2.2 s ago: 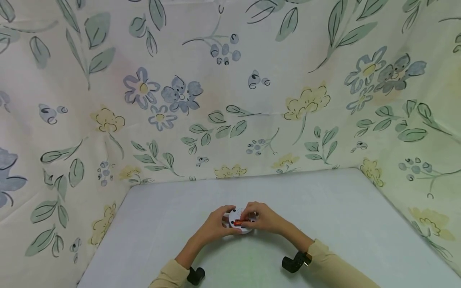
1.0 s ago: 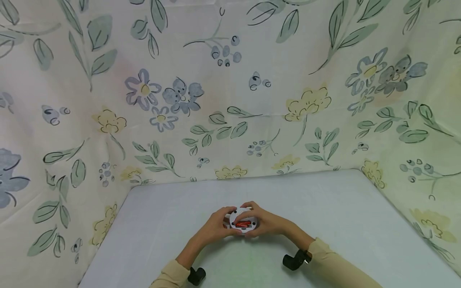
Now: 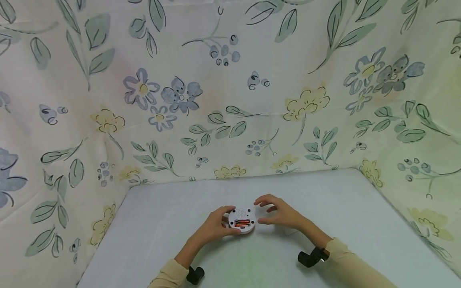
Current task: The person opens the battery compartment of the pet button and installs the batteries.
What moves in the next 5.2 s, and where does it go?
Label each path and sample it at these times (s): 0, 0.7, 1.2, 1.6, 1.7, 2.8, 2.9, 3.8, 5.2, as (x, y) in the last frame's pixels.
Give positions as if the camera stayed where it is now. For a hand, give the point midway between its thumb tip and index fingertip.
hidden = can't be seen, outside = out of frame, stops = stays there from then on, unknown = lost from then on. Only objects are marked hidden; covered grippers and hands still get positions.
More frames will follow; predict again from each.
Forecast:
white battery cover: hidden (291, 229) (291, 229) (291, 228) (291, 228) (259, 212) (255, 211) (245, 220) (243, 224)
right hand: (257, 214) (283, 213) (290, 220) (290, 230) (290, 230) (259, 213) (255, 213) (244, 223) (243, 228)

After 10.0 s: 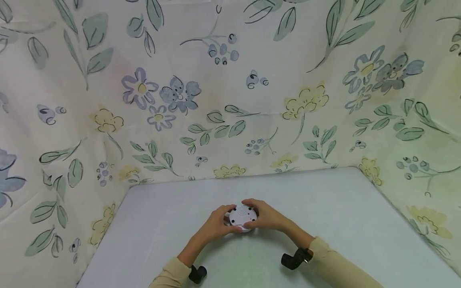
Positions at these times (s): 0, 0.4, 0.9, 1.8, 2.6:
white battery cover: (243, 222) (243, 219) (242, 216) (248, 212) hidden

